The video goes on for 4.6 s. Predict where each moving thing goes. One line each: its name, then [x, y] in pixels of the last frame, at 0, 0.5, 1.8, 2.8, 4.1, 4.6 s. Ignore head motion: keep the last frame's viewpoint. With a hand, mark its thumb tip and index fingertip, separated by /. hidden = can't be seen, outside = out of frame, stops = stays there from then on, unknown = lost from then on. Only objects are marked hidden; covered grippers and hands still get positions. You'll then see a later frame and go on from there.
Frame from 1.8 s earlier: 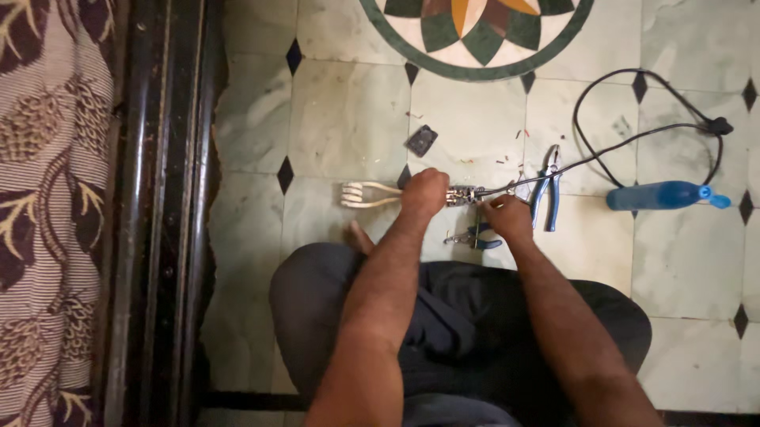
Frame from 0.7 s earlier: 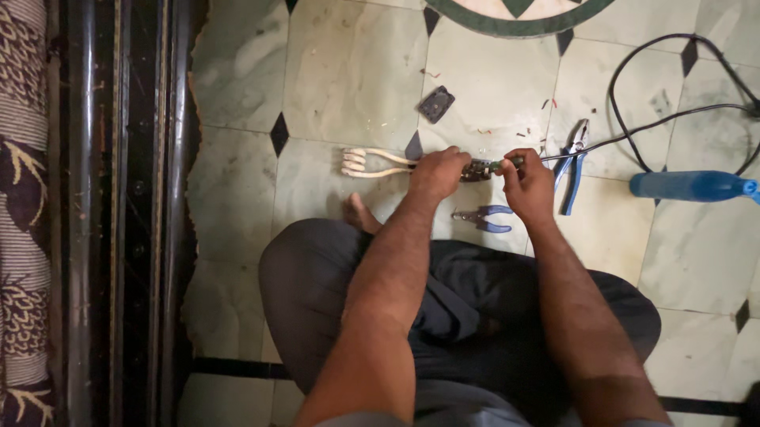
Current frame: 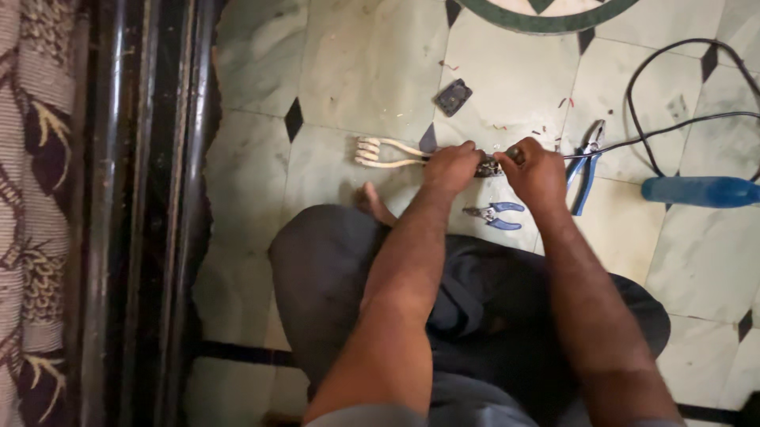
green screwdriver: [501, 158] hidden [519, 194] [521, 169] [496, 162] hidden
right hand: [496, 156]/[516, 157] [487, 162]/[506, 159] [528, 178]/[537, 188] [533, 163]/[537, 164] [492, 165]/[499, 158] [492, 164]/[498, 159]

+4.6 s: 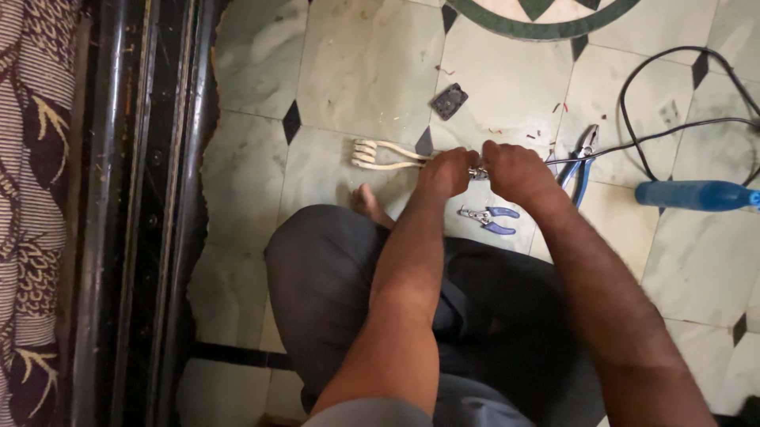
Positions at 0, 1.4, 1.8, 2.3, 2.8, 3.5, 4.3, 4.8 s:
green screwdriver: hidden hidden hidden [539, 200] [525, 206] [517, 222] stops
left hand: [460, 168]/[475, 163] [471, 163]/[467, 164] [468, 166]/[480, 159] [461, 171]/[472, 166] [473, 156]/[474, 157] [509, 158]/[515, 150] [479, 166]/[472, 164] [483, 164]/[472, 159]
right hand: [488, 165]/[494, 160] [483, 162]/[504, 168] [490, 168]/[487, 168] [549, 199]/[548, 196] [540, 187]/[539, 197] [522, 167]/[527, 152] [511, 175]/[511, 170] [513, 173]/[513, 170]

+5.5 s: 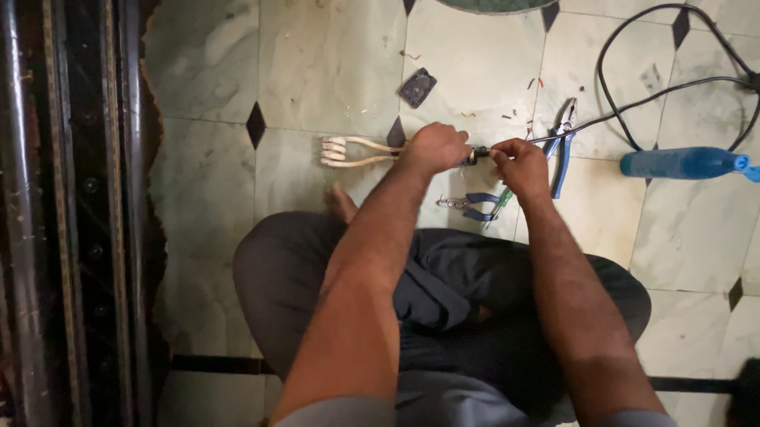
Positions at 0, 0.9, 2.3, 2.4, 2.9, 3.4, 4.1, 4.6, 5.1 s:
left hand: [462, 154]/[458, 154] [459, 150]/[454, 148] [462, 150]/[458, 150] [455, 153]/[455, 152] [453, 136]/[460, 134] [447, 149]/[451, 151] [447, 142]/[450, 141] stops
right hand: [493, 153]/[494, 152] [492, 152]/[494, 153] [495, 152]/[497, 152] [495, 153]/[497, 152] [503, 151]/[501, 151] [500, 151]/[498, 149] [494, 151]/[495, 151] [471, 162]/[466, 150] [465, 174]/[457, 153]

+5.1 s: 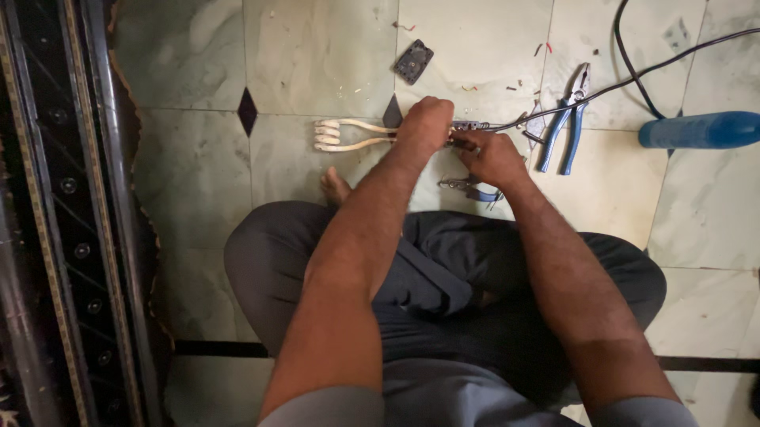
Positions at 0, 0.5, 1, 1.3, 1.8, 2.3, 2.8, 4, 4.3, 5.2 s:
left hand: [442, 123]/[445, 118] [437, 125]/[441, 120] [441, 127]/[439, 120] [442, 124]/[440, 121] [440, 127]/[438, 122] [445, 132]/[439, 125] [440, 128]/[440, 128] [425, 131]/[430, 122] [421, 130]/[431, 124] [424, 130]/[425, 126]

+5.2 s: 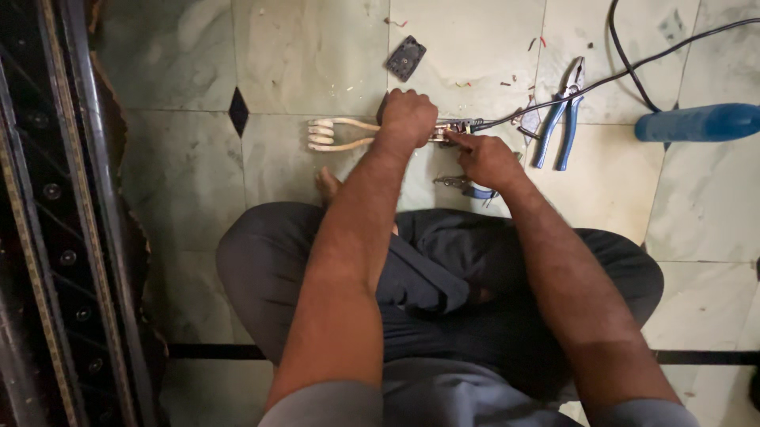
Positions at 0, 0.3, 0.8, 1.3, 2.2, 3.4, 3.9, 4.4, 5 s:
immersion water heater rod with black cord: [392, 133] [392, 132] [394, 131] [394, 130] [394, 127] [393, 118] stops
left hand: [420, 126]/[421, 122] [423, 119]/[423, 119] [409, 131]/[418, 124] [418, 134]/[428, 122] [418, 122]/[421, 122] [417, 129]/[416, 135] [421, 133]/[419, 132] [437, 119]/[433, 116] [447, 130]/[453, 126]
right hand: [462, 153]/[447, 132] [461, 154]/[449, 131] [463, 155]/[452, 130] [460, 144]/[450, 121] [466, 140]/[451, 121] [468, 135]/[458, 117] [470, 130]/[461, 118] [463, 130]/[455, 121] [460, 127]/[457, 126]

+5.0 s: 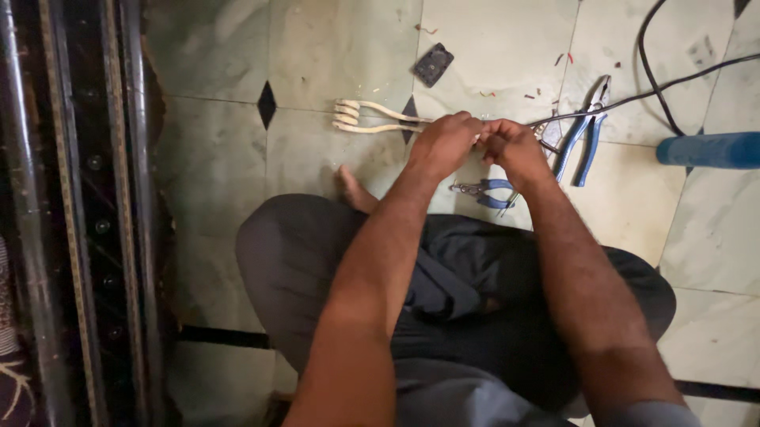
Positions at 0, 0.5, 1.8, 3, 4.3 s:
small metal clip: [479, 138] [443, 159] [443, 159] hidden hidden
left hand: [471, 139]/[477, 135] [452, 131]/[449, 126] [435, 116]/[438, 117] [457, 125]/[462, 123] [459, 131]/[455, 125]
right hand: [484, 136]/[480, 135] [495, 138]/[496, 128] [468, 153]/[490, 126] [470, 153]/[489, 122] [473, 146]/[472, 134]

